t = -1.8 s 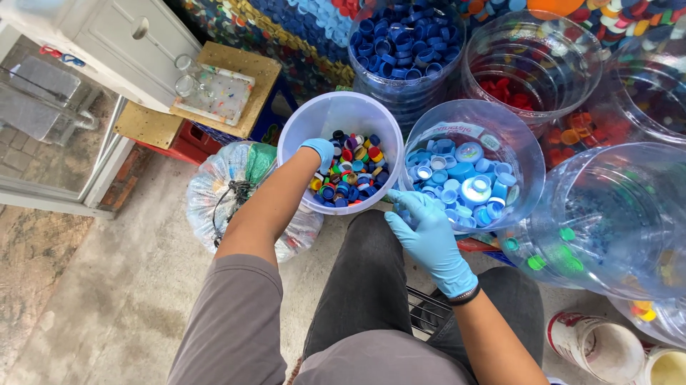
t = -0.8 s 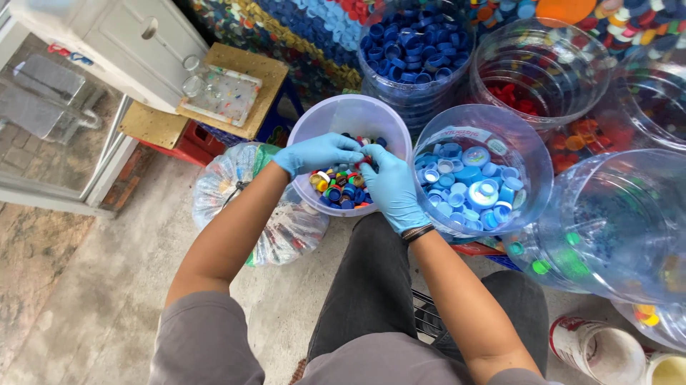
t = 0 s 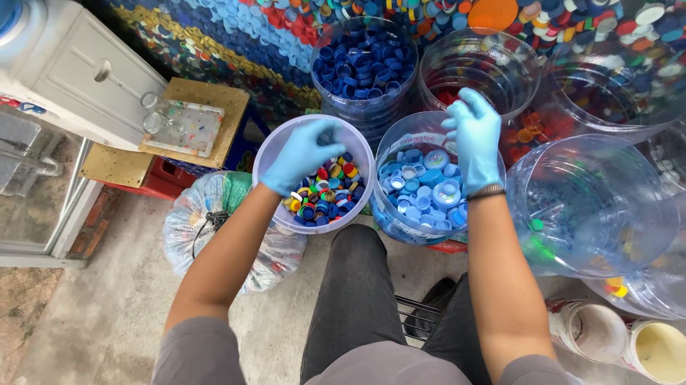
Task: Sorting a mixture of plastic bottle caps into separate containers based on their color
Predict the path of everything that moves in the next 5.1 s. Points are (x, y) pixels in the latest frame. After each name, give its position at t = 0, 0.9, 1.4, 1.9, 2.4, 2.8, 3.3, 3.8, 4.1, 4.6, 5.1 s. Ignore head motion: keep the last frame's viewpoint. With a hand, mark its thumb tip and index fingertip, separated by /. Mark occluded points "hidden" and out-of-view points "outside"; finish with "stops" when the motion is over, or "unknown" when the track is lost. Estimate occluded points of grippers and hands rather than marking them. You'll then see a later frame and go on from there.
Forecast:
dark blue bottle cap: hidden hidden hidden (321, 145) (348, 70) hidden hidden hidden hidden hidden hidden
left hand: (343, 149)/(343, 133) (329, 118)/(321, 121) (355, 159)/(346, 155) (338, 157)/(330, 146) (355, 77)/(348, 70) (346, 83)/(341, 66) (298, 183)/(295, 182) (297, 187)/(299, 184) (321, 176)/(325, 167) (315, 184)/(316, 158) (319, 187)/(316, 162)
right hand: (457, 105)/(461, 90) (443, 200)/(439, 182) (434, 206)/(431, 187) (394, 208)/(394, 183) (393, 206)/(391, 185) (405, 212)/(404, 192) (399, 217)/(397, 197) (385, 218)/(383, 197) (346, 208)/(346, 180) (312, 186)/(303, 167) (311, 189)/(304, 171)

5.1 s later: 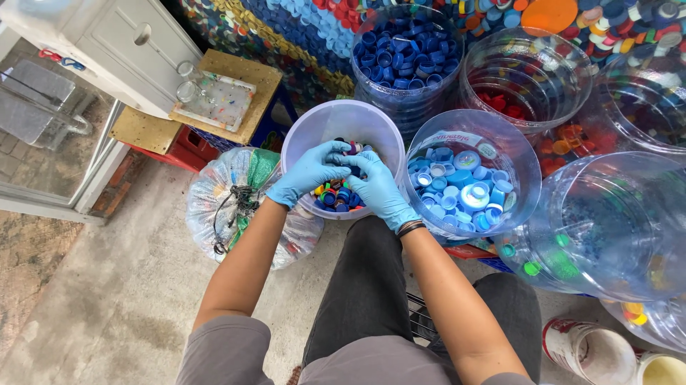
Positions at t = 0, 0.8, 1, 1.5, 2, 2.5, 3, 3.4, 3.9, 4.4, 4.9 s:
dark blue bottle cap: (353, 160) (342, 168) (343, 170) (365, 163) (411, 73) hidden hidden hidden hidden hidden hidden
dark blue bottle cap: hidden hidden hidden hidden hidden hidden hidden (341, 146) (370, 131) (424, 53) hidden
left hand: (351, 173)/(350, 147) (345, 182)/(346, 152) (345, 179)/(344, 151) (347, 173)/(347, 156) (335, 160)/(335, 145) (341, 176)/(348, 171) (335, 202)/(340, 194) (347, 154)/(352, 149) (345, 140)/(348, 139) (341, 186)/(342, 188) (345, 190)/(348, 186)
right hand: (344, 174)/(339, 154) (341, 182)/(334, 157) (340, 181)/(335, 156) (356, 172)/(355, 151) (409, 56)/(413, 60) (427, 28)/(435, 23) (416, 62)/(421, 45) (371, 143)/(370, 119) (360, 139)/(361, 126) (423, 60)/(436, 27) (403, 95)/(407, 70)

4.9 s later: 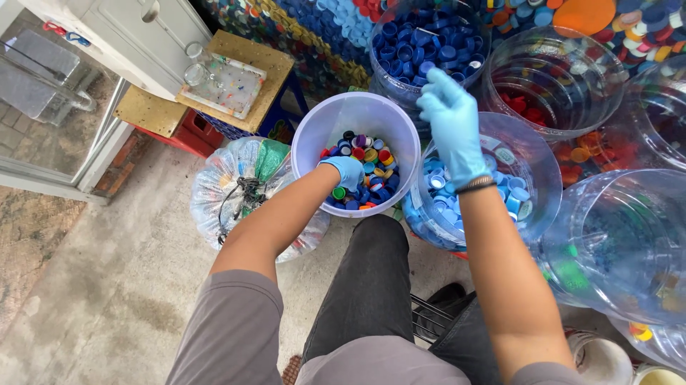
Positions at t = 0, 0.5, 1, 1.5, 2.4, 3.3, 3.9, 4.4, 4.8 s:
left hand: (353, 187)/(357, 183) (362, 189)/(363, 183) (367, 163)/(367, 147) (382, 139)/(382, 141) (381, 184)/(374, 173) (368, 162)/(362, 127) (383, 188)/(377, 179) (379, 187)/(375, 186) (359, 158)/(365, 160)
right hand: (425, 96)/(431, 68) (394, 150)/(399, 128) (387, 159)/(392, 134) (407, 109)/(416, 99) (455, 78)/(454, 59) (408, 81)/(407, 77) (432, 101)/(424, 85) (438, 183)/(428, 166) (384, 184)/(389, 159)

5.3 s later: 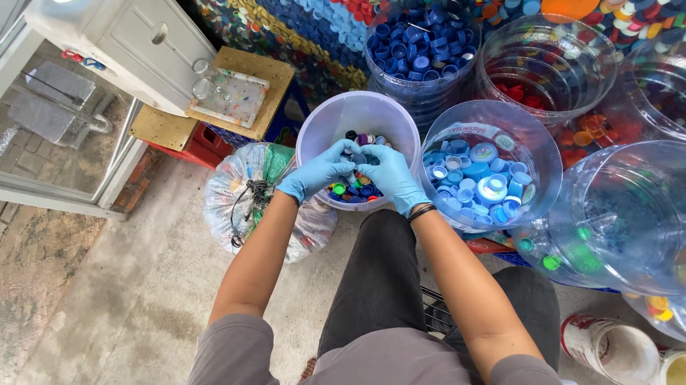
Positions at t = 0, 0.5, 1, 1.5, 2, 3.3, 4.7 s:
left hand: (354, 167)/(359, 154) (356, 136)/(372, 145) (353, 138)/(363, 140) (360, 161)/(355, 148) (362, 160)/(360, 149) (359, 164)/(364, 158) (361, 164)/(359, 157)

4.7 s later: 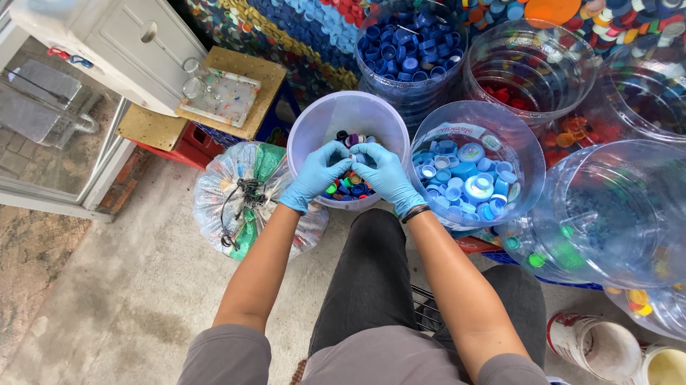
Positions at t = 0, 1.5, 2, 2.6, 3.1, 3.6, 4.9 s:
light blue bottle cap: hidden hidden hidden (369, 146) (388, 161) (448, 155) hidden
white bottle cap: hidden hidden hidden hidden hidden (385, 153) outside
left hand: (352, 161)/(350, 154) (357, 174)/(355, 165) (350, 161)/(346, 162) (367, 153)/(383, 139) (384, 169)/(399, 152) (382, 157)/(395, 141) (405, 163)/(411, 145)
right hand: (351, 164)/(352, 146) (472, 175)/(481, 152) (483, 188)/(491, 171) (430, 189)/(441, 163) (382, 172)/(383, 143) (443, 155)/(448, 144) outside

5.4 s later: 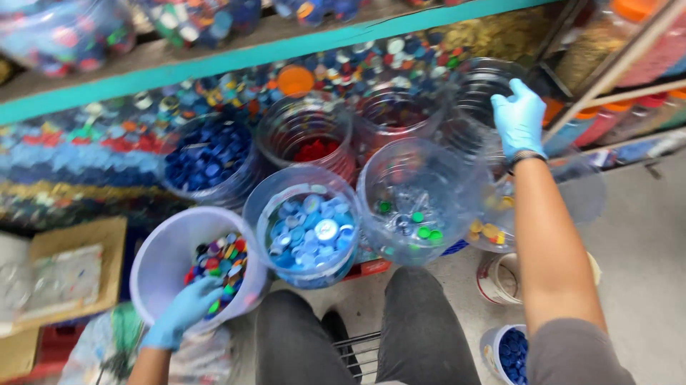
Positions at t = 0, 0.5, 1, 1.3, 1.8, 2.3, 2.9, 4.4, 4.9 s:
handful of red and white bottle caps: hidden hidden hidden hidden hidden hidden hidden (200, 268) (218, 263)
left hand: (225, 290)/(225, 284) (218, 281)/(219, 269) (242, 276)/(237, 273) (209, 253)/(201, 258) (253, 204)/(249, 211) (226, 260)/(207, 248) (241, 246)/(228, 244) (195, 244)/(211, 247) (207, 247)/(214, 241)
right hand: (496, 97)/(505, 95) (379, 207)/(370, 193) (332, 289)/(324, 275) (341, 290)/(333, 276) (344, 297)/(336, 283) (340, 303)/(332, 289) (339, 307)/(330, 294) (199, 281)/(205, 261) (221, 236)/(207, 250)

